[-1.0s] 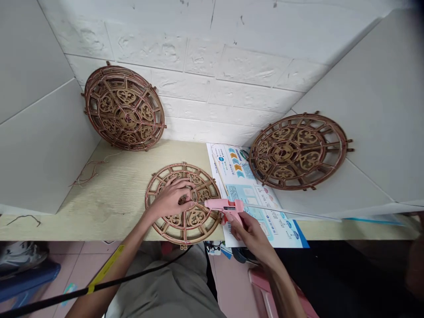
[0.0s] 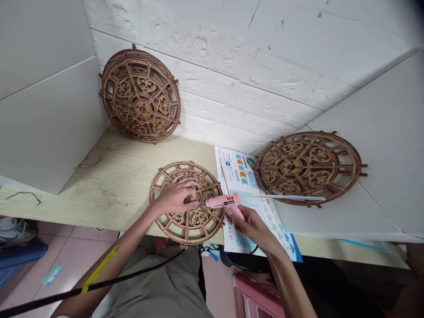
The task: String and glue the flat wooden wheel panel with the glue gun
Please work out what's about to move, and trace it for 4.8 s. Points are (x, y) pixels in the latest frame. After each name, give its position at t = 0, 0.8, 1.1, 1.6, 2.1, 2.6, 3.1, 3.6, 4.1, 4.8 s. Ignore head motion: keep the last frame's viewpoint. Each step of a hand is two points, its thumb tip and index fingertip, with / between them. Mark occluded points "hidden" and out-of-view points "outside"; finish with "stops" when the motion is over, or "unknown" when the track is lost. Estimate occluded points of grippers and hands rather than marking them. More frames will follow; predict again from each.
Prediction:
right hand: (225, 209)/(236, 221) (223, 207)/(240, 219) (225, 208)/(240, 218) (224, 208)/(240, 218) (223, 206)/(236, 218) (224, 205)/(236, 217) (223, 205)/(238, 216) (226, 206)/(236, 219) (230, 215)/(232, 223) (231, 214)/(230, 227)

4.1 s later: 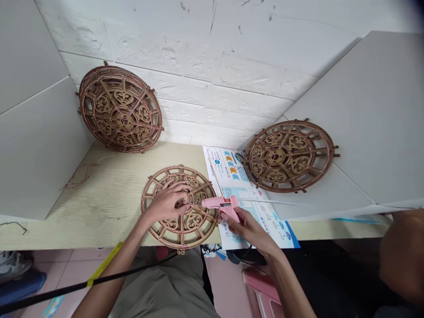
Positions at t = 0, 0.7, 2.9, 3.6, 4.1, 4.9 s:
pink hot glue gun: (224, 204) (222, 206) hidden (253, 205) (259, 207) (259, 207)

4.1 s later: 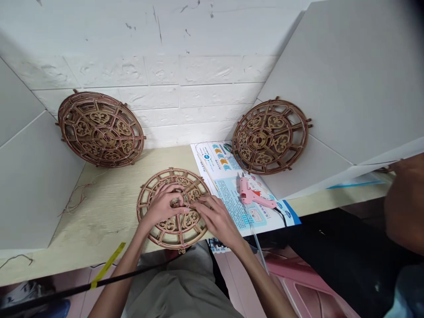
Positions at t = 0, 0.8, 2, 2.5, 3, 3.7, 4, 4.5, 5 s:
right hand: (202, 211)/(192, 205) (192, 207)/(188, 206) (194, 210)/(187, 206) stops

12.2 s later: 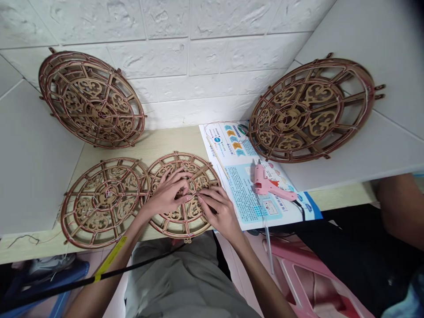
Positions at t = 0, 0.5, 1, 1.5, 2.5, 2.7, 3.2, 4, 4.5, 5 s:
left hand: (190, 195)/(183, 196) (189, 195)/(183, 196) (189, 194)/(184, 194) (189, 194)/(186, 195) (190, 193)/(190, 190) (189, 193)/(190, 191) (191, 192)/(189, 192) (192, 191)/(190, 190) (191, 192)/(190, 187) (190, 192)/(190, 187)

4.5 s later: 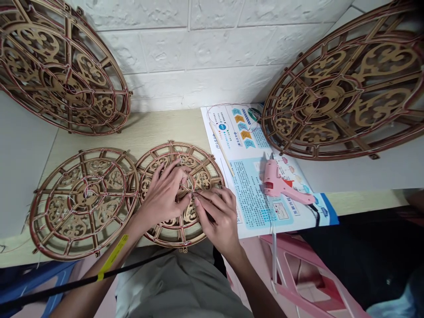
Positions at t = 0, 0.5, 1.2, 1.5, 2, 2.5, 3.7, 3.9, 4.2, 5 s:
round carved wooden wheel panel: (87, 198) (87, 198) (87, 198) (87, 198) (82, 212) (14, 182) (59, 100) (58, 91) (48, 93) (11, 73)
left hand: (186, 193)/(185, 187) (185, 193)/(185, 186) (179, 183)/(166, 184) (85, 208)/(86, 196) (81, 263)/(91, 238) outside (63, 147)/(68, 110) (56, 138)/(52, 101) (107, 138)/(61, 97) (153, 185)/(158, 177)
right hand: (197, 200)/(191, 198) (196, 200)/(190, 198) (195, 203)/(189, 198) (204, 207)/(198, 200) (203, 210)/(200, 202) (207, 211)/(204, 200) (200, 207)/(199, 195) (199, 206)/(198, 193) (199, 205)/(198, 193) (198, 208)/(189, 202)

